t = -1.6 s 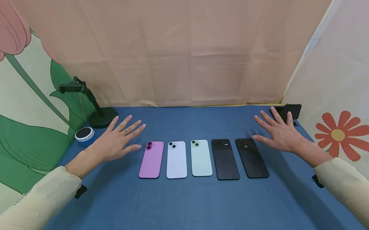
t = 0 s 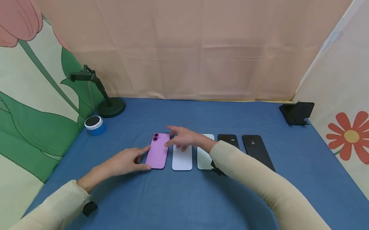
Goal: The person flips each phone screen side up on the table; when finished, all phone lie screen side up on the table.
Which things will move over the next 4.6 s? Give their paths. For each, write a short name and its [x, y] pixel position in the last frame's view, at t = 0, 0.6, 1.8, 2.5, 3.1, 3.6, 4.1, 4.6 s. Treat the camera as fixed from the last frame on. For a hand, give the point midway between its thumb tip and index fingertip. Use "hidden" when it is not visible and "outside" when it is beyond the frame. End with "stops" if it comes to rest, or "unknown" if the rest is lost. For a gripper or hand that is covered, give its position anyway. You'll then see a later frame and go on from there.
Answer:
left hand: [148, 157] [150, 158] [149, 158] [149, 158] [149, 158] [149, 159] [149, 159] [160, 157]

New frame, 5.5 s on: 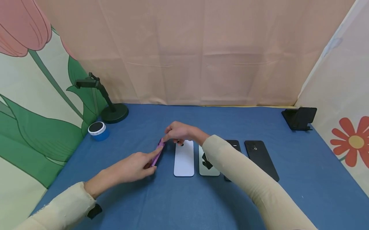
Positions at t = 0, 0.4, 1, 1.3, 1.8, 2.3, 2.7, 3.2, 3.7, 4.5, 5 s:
pink phone: [158, 153] [155, 151] [152, 148] [152, 148] [154, 140] [157, 141] [157, 145] [157, 151] [157, 155] [156, 159] [157, 159]
left hand: [157, 158] [151, 152] [143, 145] [141, 144] [142, 140] [147, 143] [148, 146] [148, 153] [149, 158] [150, 160] [150, 163]
right hand: [161, 136] [166, 130] [167, 132] [165, 135] [162, 129] [162, 130] [161, 133] [162, 140] [162, 143] stops

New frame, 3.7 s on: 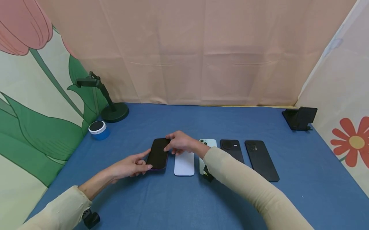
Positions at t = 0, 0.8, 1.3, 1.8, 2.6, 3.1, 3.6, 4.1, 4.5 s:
left hand: [149, 157] [150, 159] [150, 162] [150, 163] [151, 163] [158, 153] [174, 161] [176, 165] [177, 165]
right hand: [162, 143] [162, 144] [162, 145] [163, 144] [163, 143] [169, 135] [186, 135] [185, 137] [185, 138]

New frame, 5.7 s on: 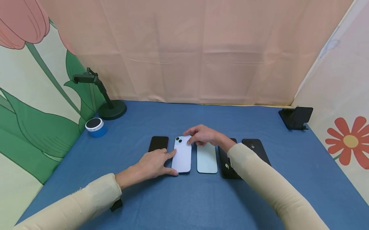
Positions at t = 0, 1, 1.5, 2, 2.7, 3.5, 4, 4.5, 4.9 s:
pale lavender phone: [182, 154] [182, 153] [181, 153] [181, 150] [182, 148] [179, 146] [177, 143] [178, 137] [178, 135]
left hand: [175, 162] [174, 162] [177, 162] [185, 160] [186, 157] [174, 148] [168, 142] [167, 139] [168, 137]
right hand: [182, 139] [183, 141] [183, 140] [182, 139] [183, 138] [188, 127] [189, 127] [186, 127] [184, 123]

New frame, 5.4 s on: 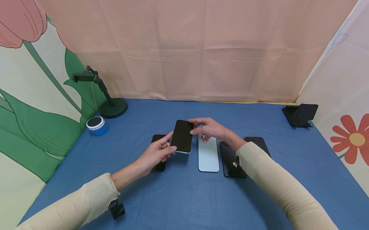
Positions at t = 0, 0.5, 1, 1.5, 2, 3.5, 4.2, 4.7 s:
pale lavender phone: [182, 137] [182, 142] [180, 148] [178, 151] [179, 154] [182, 154] [185, 147] [185, 147]
left hand: [173, 139] [174, 146] [173, 151] [173, 153] [174, 154] [175, 160] stops
right hand: [186, 126] [185, 132] [183, 137] [182, 139] stops

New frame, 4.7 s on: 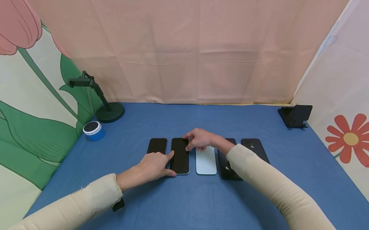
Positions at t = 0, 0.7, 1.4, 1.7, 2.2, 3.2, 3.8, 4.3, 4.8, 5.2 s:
left hand: [173, 164] [181, 160] [198, 166] [198, 165] [198, 164] [198, 164] [197, 164] [197, 164] [207, 161] [210, 160]
right hand: [181, 144] [193, 136] [205, 137] [205, 137] [204, 136] [205, 138] stops

